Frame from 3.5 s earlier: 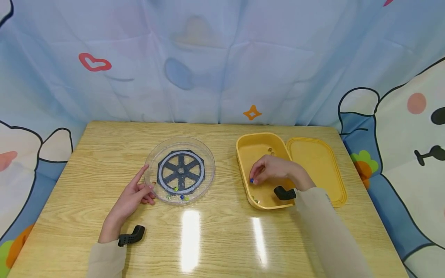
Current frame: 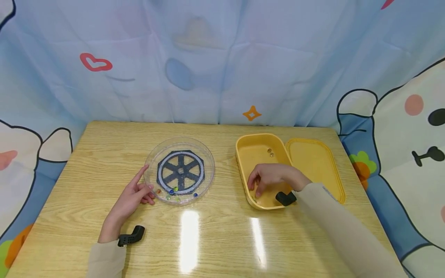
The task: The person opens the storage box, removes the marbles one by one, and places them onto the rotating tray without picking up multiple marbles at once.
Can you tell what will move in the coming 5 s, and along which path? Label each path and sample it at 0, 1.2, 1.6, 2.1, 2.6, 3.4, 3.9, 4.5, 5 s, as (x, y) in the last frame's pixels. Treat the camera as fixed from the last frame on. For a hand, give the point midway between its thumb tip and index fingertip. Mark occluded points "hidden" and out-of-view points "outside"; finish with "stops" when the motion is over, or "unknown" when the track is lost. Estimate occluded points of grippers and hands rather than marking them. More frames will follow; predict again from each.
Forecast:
yellow glass marble: (254, 198) (251, 189) (250, 182) (231, 172) (198, 177) (178, 199) stops
right hand: (264, 191) (263, 188) (263, 181) (244, 171) (212, 177) (228, 169) (260, 175) (267, 199) (267, 198)

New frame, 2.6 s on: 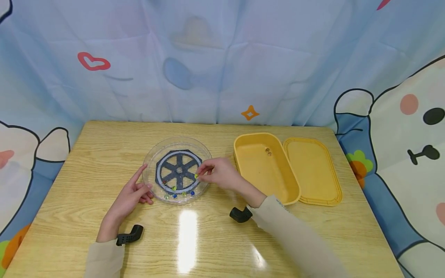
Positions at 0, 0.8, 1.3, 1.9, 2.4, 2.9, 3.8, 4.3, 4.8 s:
yellow glass marble: (197, 176) (176, 198) stops
green glass marble: (253, 199) (253, 199) (253, 199) (253, 199) (252, 198) (250, 185) (208, 164) (197, 174) (174, 187)
right hand: (211, 176) (226, 168) (259, 174) (265, 198) (265, 197) (262, 184) (220, 166) (209, 171) (226, 160)

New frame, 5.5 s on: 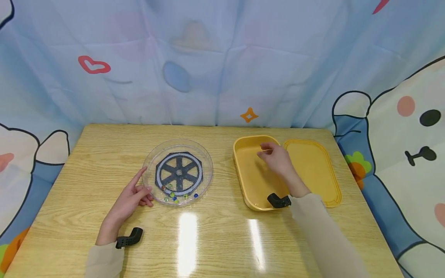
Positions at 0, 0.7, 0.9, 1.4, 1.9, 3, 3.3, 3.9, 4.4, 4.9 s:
clear glass marble: hidden hidden (263, 154) (257, 157) (243, 163) (243, 158) (235, 158) (204, 170) (200, 191) (200, 191)
right hand: (270, 148) (271, 151) (269, 150) (264, 156) (253, 165) (253, 157) (245, 157) (218, 169) (216, 171) (242, 156)

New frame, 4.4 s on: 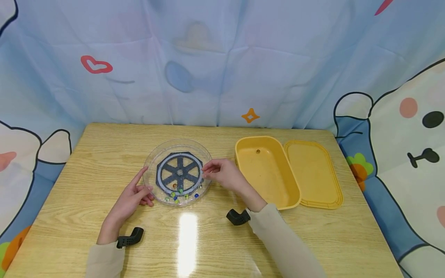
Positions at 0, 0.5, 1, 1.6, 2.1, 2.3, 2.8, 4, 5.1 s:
amber glass marble: (258, 151) (258, 151) (258, 151) (258, 151) (258, 151) (244, 160) (243, 157) (246, 146) (193, 167)
right hand: (217, 172) (243, 156) (273, 159) (273, 158) (260, 156) (256, 157) (254, 155) (256, 146) (207, 170)

